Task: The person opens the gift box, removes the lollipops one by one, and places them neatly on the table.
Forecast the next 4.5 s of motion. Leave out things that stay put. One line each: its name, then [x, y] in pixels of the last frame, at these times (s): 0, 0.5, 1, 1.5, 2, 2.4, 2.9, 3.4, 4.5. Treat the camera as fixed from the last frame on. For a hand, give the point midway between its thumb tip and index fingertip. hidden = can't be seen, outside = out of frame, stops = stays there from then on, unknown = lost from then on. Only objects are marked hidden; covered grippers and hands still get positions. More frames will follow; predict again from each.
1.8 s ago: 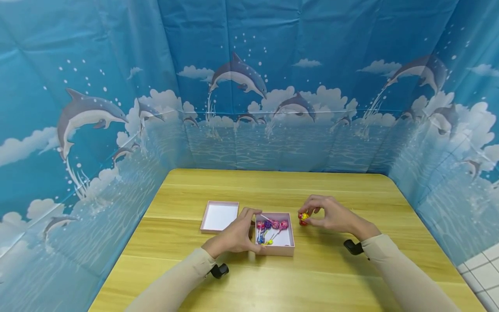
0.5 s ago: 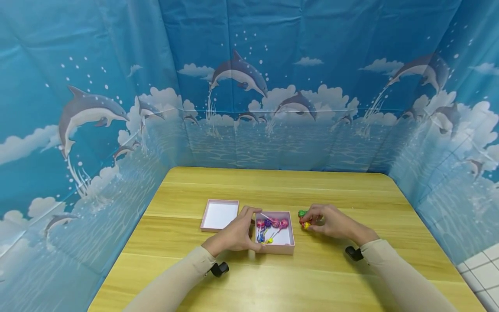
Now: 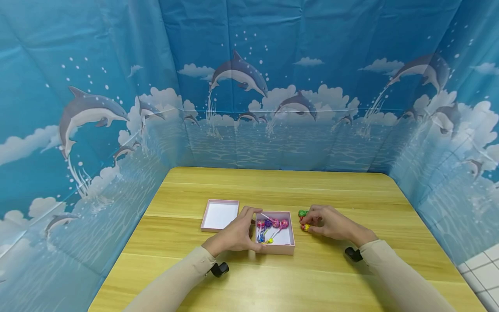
right hand: [311, 228] [312, 228] [313, 226] [306, 220] [292, 220] [280, 228] [272, 232] [270, 235] [270, 239]

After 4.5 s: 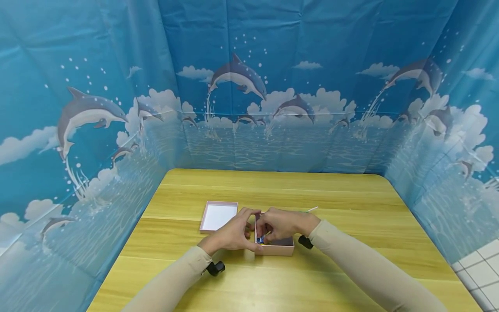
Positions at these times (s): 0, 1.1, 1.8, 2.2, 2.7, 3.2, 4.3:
blue lollipop: [261, 240] [260, 240] [261, 234] [263, 230] [271, 224] [281, 221] [300, 223]
right hand: [269, 240] [269, 237] [272, 234] [274, 232] [278, 226] [287, 223] [306, 225]

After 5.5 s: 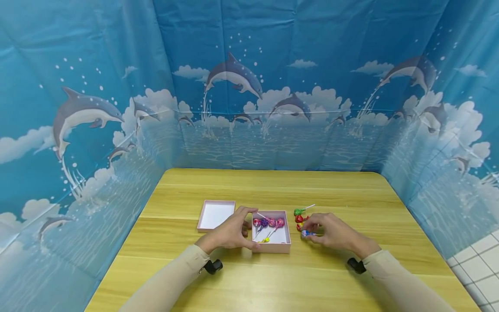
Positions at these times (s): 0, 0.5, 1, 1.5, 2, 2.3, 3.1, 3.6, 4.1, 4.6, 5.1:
yellow and red lollipop: [266, 240] [266, 240] [266, 240] [266, 240] [266, 240] [266, 240] [266, 240] [261, 242] [261, 240] [262, 233] [263, 228]
right hand: [312, 235] [308, 235] [308, 235] [309, 233] [301, 225] [291, 224] [271, 240] [268, 244] [269, 241] [270, 234] [271, 230]

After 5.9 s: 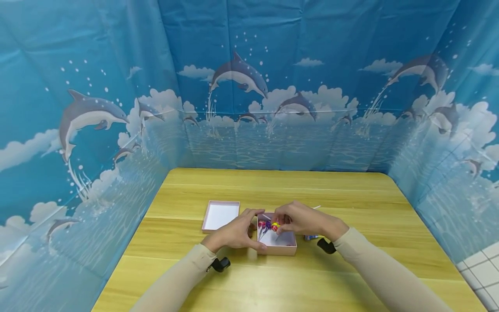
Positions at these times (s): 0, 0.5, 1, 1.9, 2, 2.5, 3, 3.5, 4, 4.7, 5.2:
yellow and red lollipop: [275, 226] [278, 226] [281, 225] [290, 223] [292, 223] [301, 226] [307, 234] [310, 240] [310, 244] stops
right hand: [283, 228] [285, 228] [287, 227] [296, 225] [298, 225] [307, 229] [314, 235] [316, 242] stops

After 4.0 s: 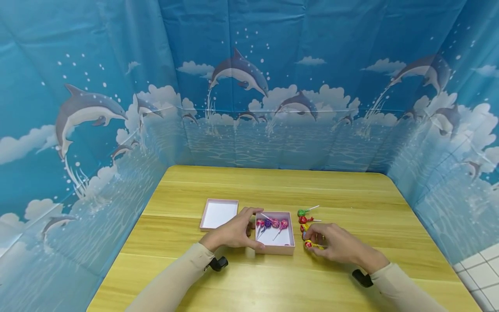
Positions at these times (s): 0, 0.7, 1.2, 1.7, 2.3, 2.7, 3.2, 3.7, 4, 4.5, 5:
pink lollipop: [260, 223] [260, 223] [260, 223] [260, 223] [260, 223] [260, 223] [260, 223] [260, 223] [260, 223] [260, 227] [265, 232]
right hand: [315, 245] [315, 248] [315, 246] [315, 245] [313, 237] [305, 227] [286, 224] [271, 230] [271, 231] [272, 230] [273, 234]

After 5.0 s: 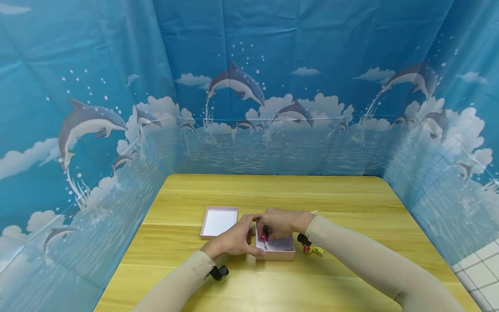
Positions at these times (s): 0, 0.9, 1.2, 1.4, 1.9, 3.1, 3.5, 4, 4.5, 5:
pink lollipop: [264, 237] [268, 233] [268, 231] [266, 229] [270, 225] [279, 209] [285, 208] [296, 206] [307, 206] [318, 207]
right hand: [272, 239] [272, 234] [272, 231] [272, 230] [273, 225] [282, 212] [289, 210] [300, 209] [310, 209] [321, 208]

